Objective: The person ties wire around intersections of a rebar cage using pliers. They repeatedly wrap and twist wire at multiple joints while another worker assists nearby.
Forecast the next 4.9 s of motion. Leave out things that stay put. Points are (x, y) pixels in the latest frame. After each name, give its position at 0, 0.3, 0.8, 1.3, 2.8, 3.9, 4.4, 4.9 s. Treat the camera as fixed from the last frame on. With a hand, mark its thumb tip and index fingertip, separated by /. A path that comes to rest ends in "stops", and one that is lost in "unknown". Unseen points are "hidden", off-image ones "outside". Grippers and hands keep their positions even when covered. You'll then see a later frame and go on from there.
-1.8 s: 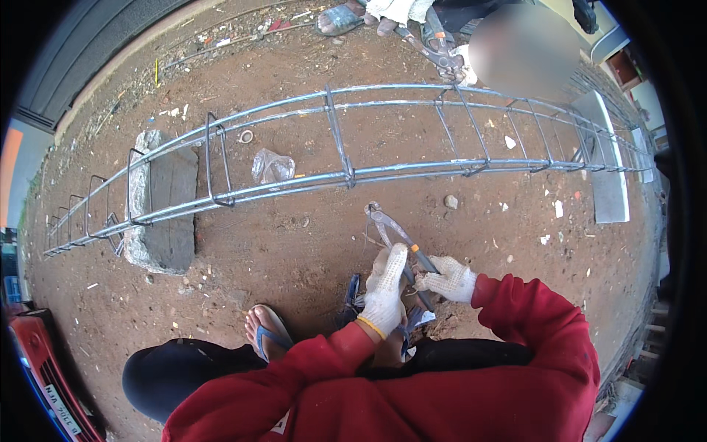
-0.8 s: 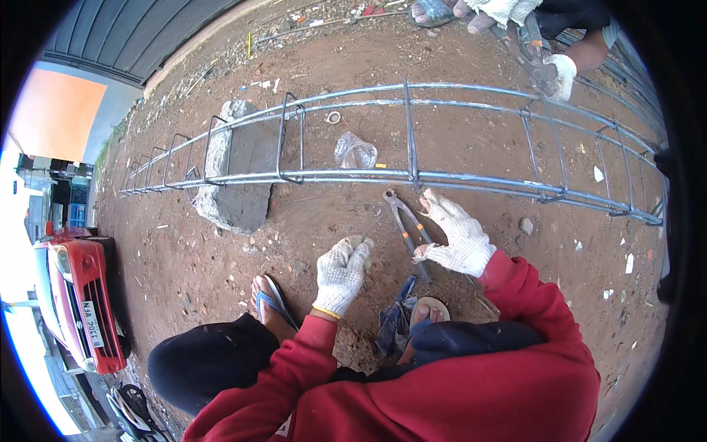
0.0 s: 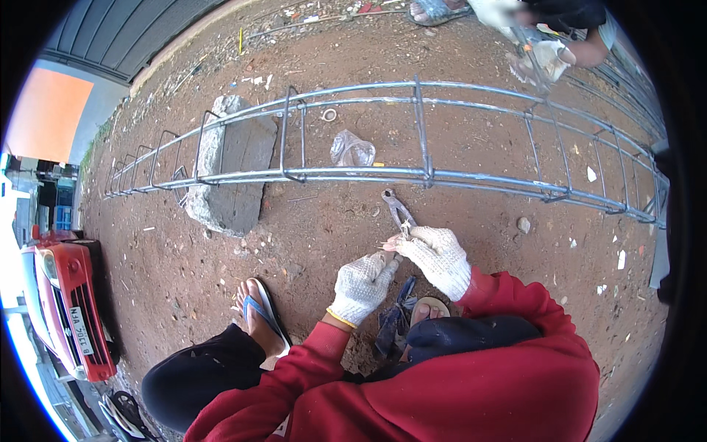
thin tie wire: (387, 250) (386, 253) (353, 233) (344, 195) (292, 154) (288, 162) (300, 179) (315, 181)
left hand: (393, 266)/(391, 260) (386, 267)/(387, 255) (370, 256)/(387, 255) (353, 242)/(369, 237) (285, 176)/(292, 187) (305, 182)/(317, 186) (313, 179)/(311, 177) (313, 185)/(315, 192)
right hand: (400, 248)/(397, 248) (395, 259)/(391, 267) (317, 220)/(338, 189) (316, 171)/(337, 172) (284, 131)/(303, 108) (272, 145)/(281, 129) (309, 214)/(286, 196) (346, 213)/(315, 186)

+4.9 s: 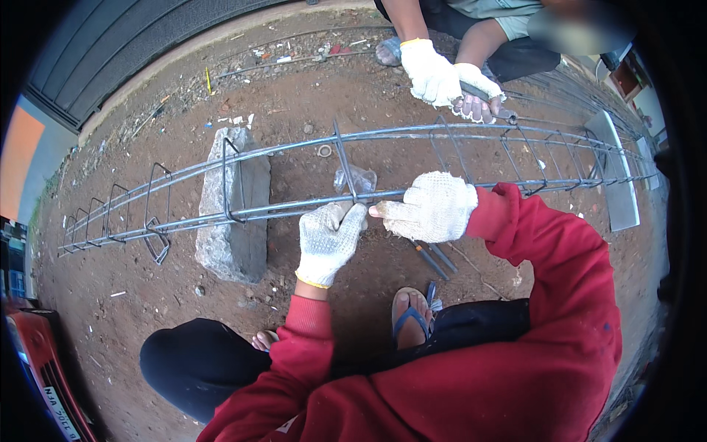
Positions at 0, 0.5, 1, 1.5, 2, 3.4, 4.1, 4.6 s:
thin tie wire: (363, 206) (366, 197) (367, 194) (358, 192) (355, 189) (347, 198) (346, 179) (336, 167)
left hand: (361, 210)/(361, 217) (359, 200)/(361, 211) (361, 199)/(361, 214) (363, 202)/(359, 215) (363, 199)/(359, 205) (345, 198)/(355, 209) (329, 177)/(348, 191) (303, 170)/(317, 174)
right hand: (399, 229)/(371, 208) (418, 212)/(407, 176) (384, 204)/(377, 183) (365, 166)/(357, 152) (362, 169)/(352, 151) (375, 216)/(348, 204) (367, 182)/(350, 192) (352, 180)/(351, 184)

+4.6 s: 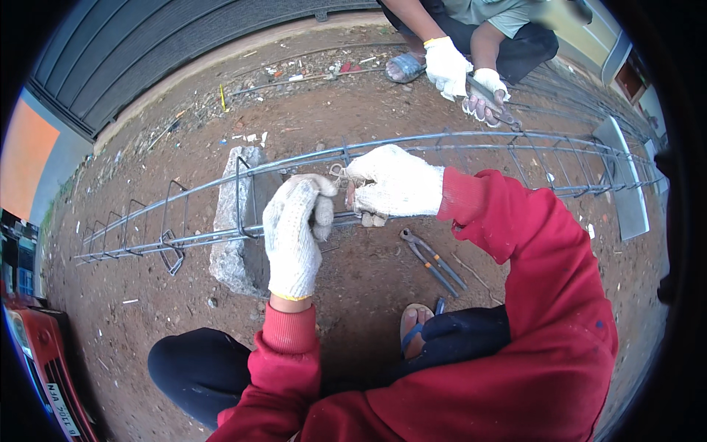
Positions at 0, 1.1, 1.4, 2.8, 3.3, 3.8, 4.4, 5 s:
metal pliers with orange-banded handles: (429, 257) (429, 257) (429, 257) (435, 260) (452, 272) (368, 188) (340, 188) (351, 184)
thin tie wire: (345, 186) (360, 192) hidden (356, 217) stops
left hand: (313, 190)/(325, 193) (355, 196)/(353, 189) (371, 163)/(370, 158) (426, 294)/(414, 297) (451, 307)/(450, 285) (428, 183)/(453, 179) (402, 184)/(424, 184) (408, 171)/(426, 165)
right hand: (360, 198)/(360, 203) (376, 221)/(374, 212) (360, 234)/(333, 219) (457, 287)/(464, 272) (507, 272)/(504, 242) (406, 56)/(363, 54) (337, 67)/(317, 67) (356, 98)/(327, 75)

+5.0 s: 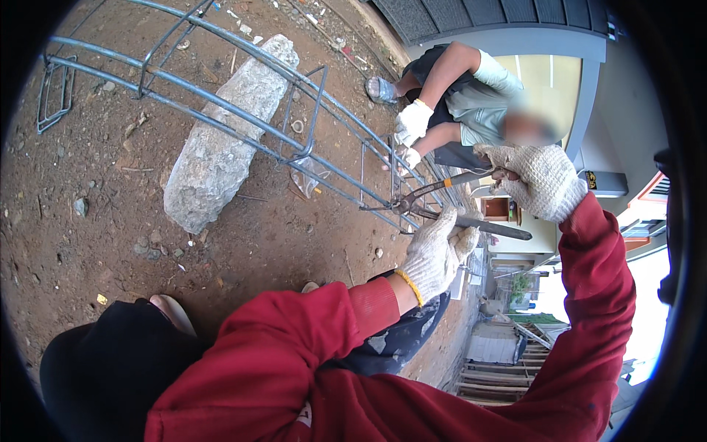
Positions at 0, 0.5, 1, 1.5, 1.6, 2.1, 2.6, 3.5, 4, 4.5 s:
metal pliers with orange-banded handles: (444, 201) (439, 197) (442, 196) (443, 243) (445, 245) (447, 242) (452, 217) (444, 238) (444, 247) (444, 239)
left hand: (448, 208)/(461, 214) (449, 203)/(461, 208) (395, 234)/(399, 237) (428, 231)/(432, 215) (434, 226)/(437, 212) (435, 216)/(445, 212) (443, 196)/(449, 198) (445, 204)/(449, 207) (437, 205)/(442, 216) (432, 206)/(438, 214)
right hand: (500, 187)/(490, 152) (490, 188)/(477, 157) (492, 184)/(478, 160) (466, 279)/(465, 281) (466, 276)/(462, 269) (473, 269)/(465, 255) (496, 226)/(489, 187) (463, 289)/(478, 254) (478, 283)/(478, 269) (478, 270)/(481, 232)

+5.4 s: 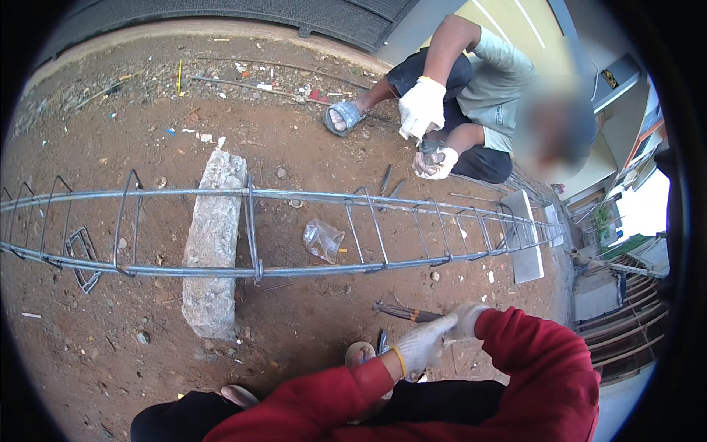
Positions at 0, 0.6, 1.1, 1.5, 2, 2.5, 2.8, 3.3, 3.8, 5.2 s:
metal pliers with orange-banded handles: (413, 315) hidden hidden hidden hidden hidden (154, 408) hidden hidden hidden
thin tie wire: hidden hidden hidden hidden (261, 100) (119, 162) (37, 158) (102, 304) (219, 335) (250, 248)
left hand: (456, 323)/(454, 327) (238, 229)/(189, 194) (256, 246)/(201, 209) (257, 242)/(201, 208) (257, 228)/(201, 194) (65, 167)/(88, 137) unknown
right hand: (446, 332)/(449, 318) (296, 130)/(308, 109) (298, 135)/(301, 126) (303, 134)/(304, 128) (269, 102)/(266, 102) (189, 193)/(172, 170) (186, 36)/(152, 15) (246, 406)/(197, 364) (253, 367)/(237, 363) (265, 237)/(269, 219)

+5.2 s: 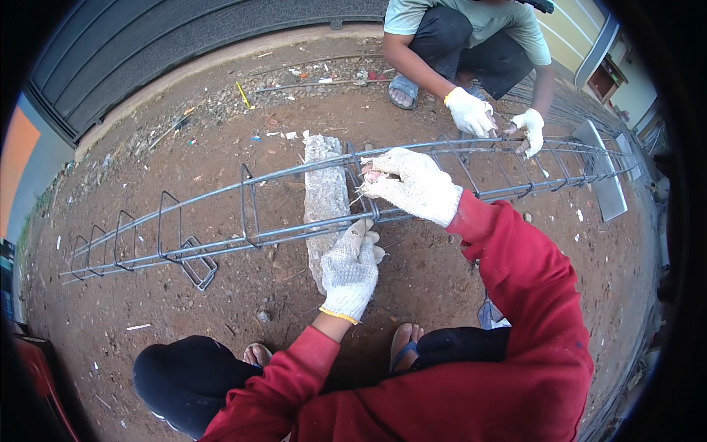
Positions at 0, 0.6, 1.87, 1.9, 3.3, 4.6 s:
thin tie wire: (360, 203) (361, 201) (379, 222) (379, 221) (378, 213) (379, 209)
left hand: (367, 238)/(368, 225) (373, 235)/(368, 213) (378, 228)/(377, 228) (377, 228)/(377, 229) (379, 219)/(374, 240) (379, 223)/(375, 226)
right hand: (372, 188)/(371, 176) (355, 178)/(363, 174) (411, 247)/(387, 225) (411, 246)/(387, 226) (399, 214)/(389, 206) (388, 195)/(389, 188)

